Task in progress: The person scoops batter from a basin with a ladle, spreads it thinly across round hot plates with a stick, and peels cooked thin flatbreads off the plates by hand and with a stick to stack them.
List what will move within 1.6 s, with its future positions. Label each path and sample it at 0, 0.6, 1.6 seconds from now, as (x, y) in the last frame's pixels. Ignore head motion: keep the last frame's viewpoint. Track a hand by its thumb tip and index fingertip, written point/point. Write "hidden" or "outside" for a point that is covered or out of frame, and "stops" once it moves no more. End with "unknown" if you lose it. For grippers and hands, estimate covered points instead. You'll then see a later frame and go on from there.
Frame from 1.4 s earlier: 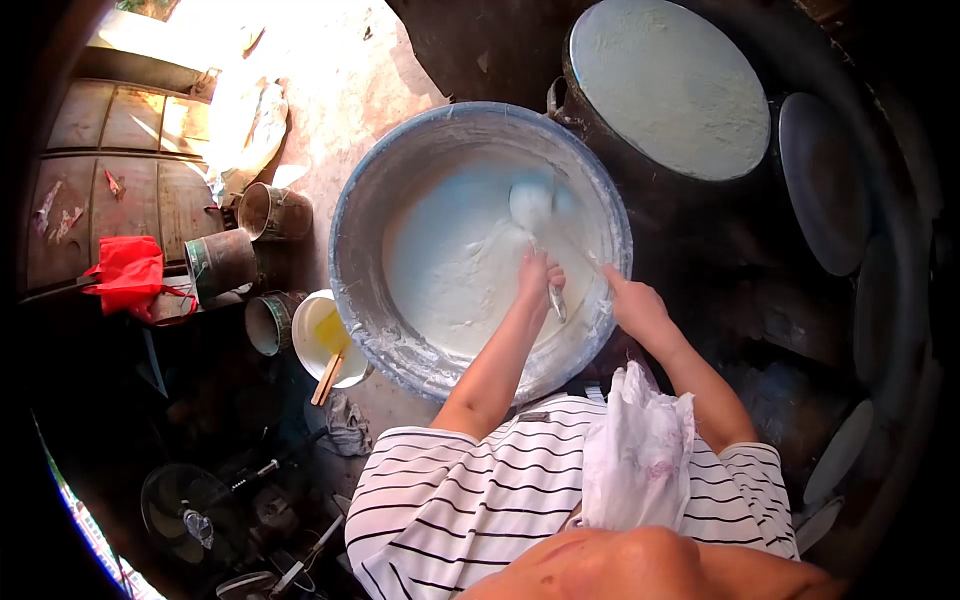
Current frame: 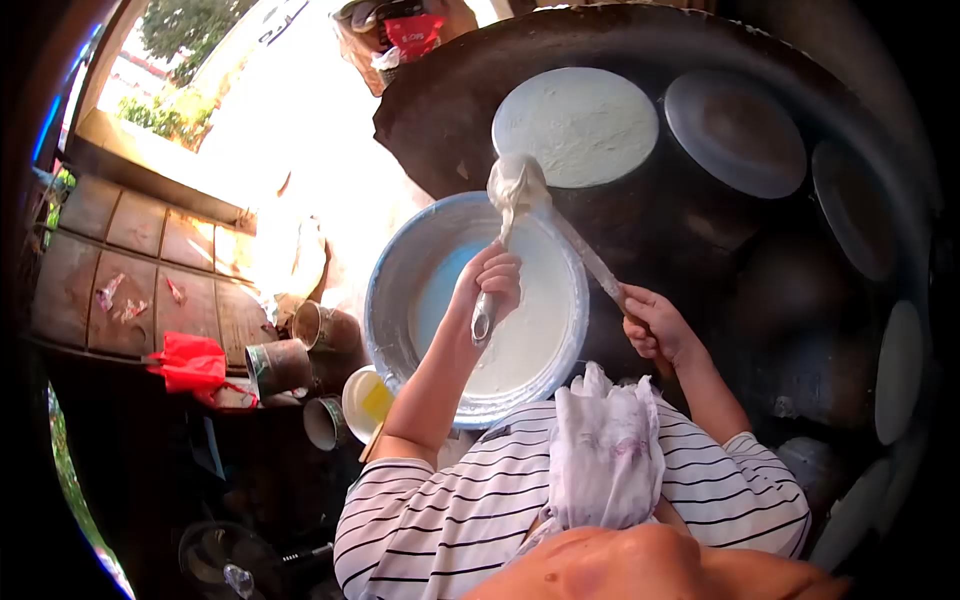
metal ladle: (506, 228) (906, 204) (888, 194)
long flat spreading stick: (593, 262) (854, 276) (896, 265)
left hand: (497, 247)/(497, 255) (899, 199)/(892, 204) (887, 200)/(888, 197)
right hand: (634, 301)/(616, 291) (835, 348)/(846, 340) (882, 287)/(888, 278)

